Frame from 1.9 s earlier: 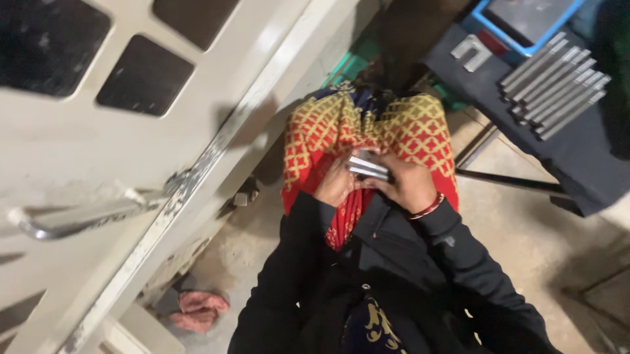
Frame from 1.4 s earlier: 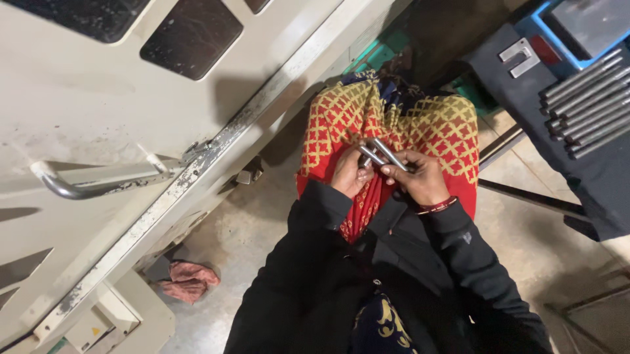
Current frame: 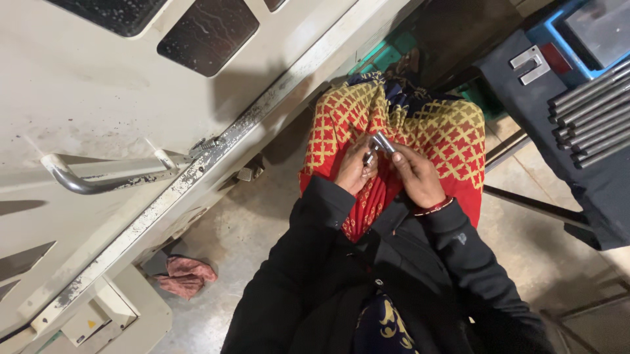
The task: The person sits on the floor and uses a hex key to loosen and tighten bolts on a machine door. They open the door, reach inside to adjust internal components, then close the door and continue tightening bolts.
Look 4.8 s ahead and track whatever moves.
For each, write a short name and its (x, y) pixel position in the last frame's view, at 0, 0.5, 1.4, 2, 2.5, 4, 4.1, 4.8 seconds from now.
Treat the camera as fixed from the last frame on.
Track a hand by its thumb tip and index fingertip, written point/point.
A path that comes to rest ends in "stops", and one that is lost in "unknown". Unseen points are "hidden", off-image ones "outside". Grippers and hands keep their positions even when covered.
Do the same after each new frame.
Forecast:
shiny steel rod: (385, 145) (390, 153) (391, 151) (392, 147) (404, 144) hidden hidden hidden
shiny steel rod: (375, 147) (371, 154) (371, 152) (373, 150) (388, 150) hidden hidden hidden
shiny steel rod: (368, 158) (372, 164) (373, 162) (371, 159) hidden (354, 151) (356, 150) hidden
left hand: (369, 141)/(376, 141) (371, 142)/(381, 144) (372, 141)/(382, 142) (368, 138)/(375, 142) (368, 141)/(375, 139) (351, 137)/(358, 143) (352, 137)/(360, 141) (376, 153)/(389, 145)
right hand: (395, 157)/(389, 145) (387, 165)/(389, 159) (385, 162)/(388, 154) (388, 165)/(392, 146) (382, 159)/(400, 149) unknown

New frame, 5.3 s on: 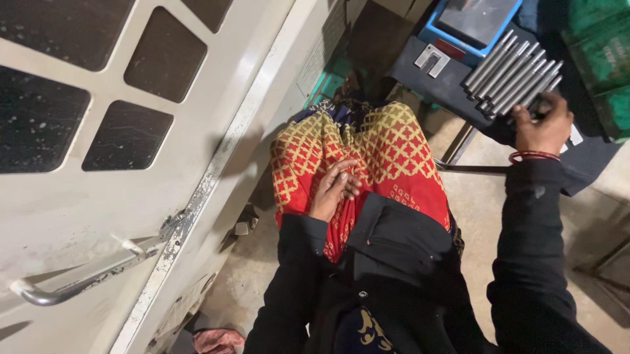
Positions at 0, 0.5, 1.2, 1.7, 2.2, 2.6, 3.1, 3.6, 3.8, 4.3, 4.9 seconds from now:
shiny steel rod: hidden hidden hidden hidden (341, 178) (330, 174) (330, 162) (344, 165) (345, 165) (344, 166) (353, 150)
shiny steel rod: (541, 96) (556, 93) (550, 82) (473, 103) (329, 165) (323, 167) (335, 167) (347, 165) (348, 164) (341, 170) (349, 158)
left hand: (345, 174)/(355, 163) (345, 174)/(355, 163) (348, 172)/(358, 162) (350, 170)/(361, 162) (335, 164)/(347, 153) (324, 163)/(328, 153) (335, 161)/(340, 150) (335, 161)/(347, 145) (338, 162)/(345, 146) (341, 162)/(340, 154) (254, 175)/(250, 162)
right hand: (520, 113)/(545, 99) (529, 118)/(566, 100) (533, 99)/(567, 83) (474, 119)/(471, 120) (351, 181)/(344, 156) (351, 182)/(344, 160) (349, 175)/(352, 169) (348, 184)/(347, 178) (349, 180)/(349, 182) (347, 180)/(350, 187) (353, 164)/(350, 169)

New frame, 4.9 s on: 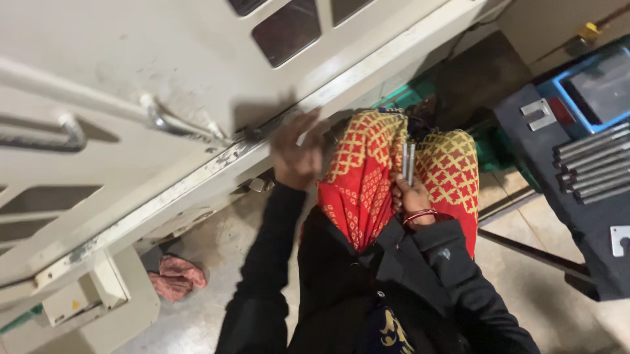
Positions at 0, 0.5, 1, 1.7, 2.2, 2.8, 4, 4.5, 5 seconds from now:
shiny steel rod: (405, 163) (404, 153) (434, 158) (413, 181) (377, 170) (467, 168) (331, 157) (336, 157) (341, 153)
shiny steel rod: (411, 163) (411, 154) (440, 159) (421, 182) (410, 177) (490, 155) hidden (553, 166) (589, 203)
left hand: (316, 136)/(323, 122) (295, 126)/(306, 104) (293, 130)/(301, 105) (330, 142)/(334, 123) (375, 163)/(388, 167) (471, 173)/(493, 145) (342, 144)/(347, 140) (346, 148)/(350, 143) (358, 150)/(364, 145)
right hand: (398, 175)/(393, 179) (396, 165)/(393, 170) (428, 157)/(422, 165) (407, 182)/(403, 187) (406, 192)/(405, 178) (494, 176)/(479, 168) unknown

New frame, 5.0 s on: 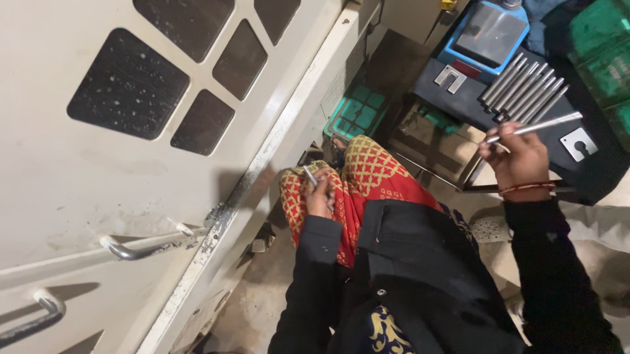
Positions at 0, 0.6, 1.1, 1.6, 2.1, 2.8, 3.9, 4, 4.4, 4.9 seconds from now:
shiny steel rod: (315, 184) (413, 159) (329, 183) (324, 190) (322, 190) (320, 190) (317, 192) stops
shiny steel rod: (534, 128) (603, 171) (559, 111) (534, 77) (516, 79) (513, 83) hidden hidden hidden hidden
left hand: (328, 174)/(331, 167) (418, 163)/(430, 135) (338, 177)/(343, 172) (326, 176)/(330, 170) (325, 177)/(328, 171) (323, 177)/(325, 171) (319, 178)/(323, 172) (319, 178)/(322, 172) (317, 179)/(320, 172) (315, 176)/(316, 170)
right hand: (505, 129)/(500, 131) (526, 156)/(531, 147) (625, 121)/(610, 114) (507, 87)/(515, 89) (505, 86)/(528, 81) (515, 90)/(529, 69) (492, 152)/(499, 148) (500, 120)/(520, 101) (498, 116)/(510, 103) (499, 87)/(504, 87)

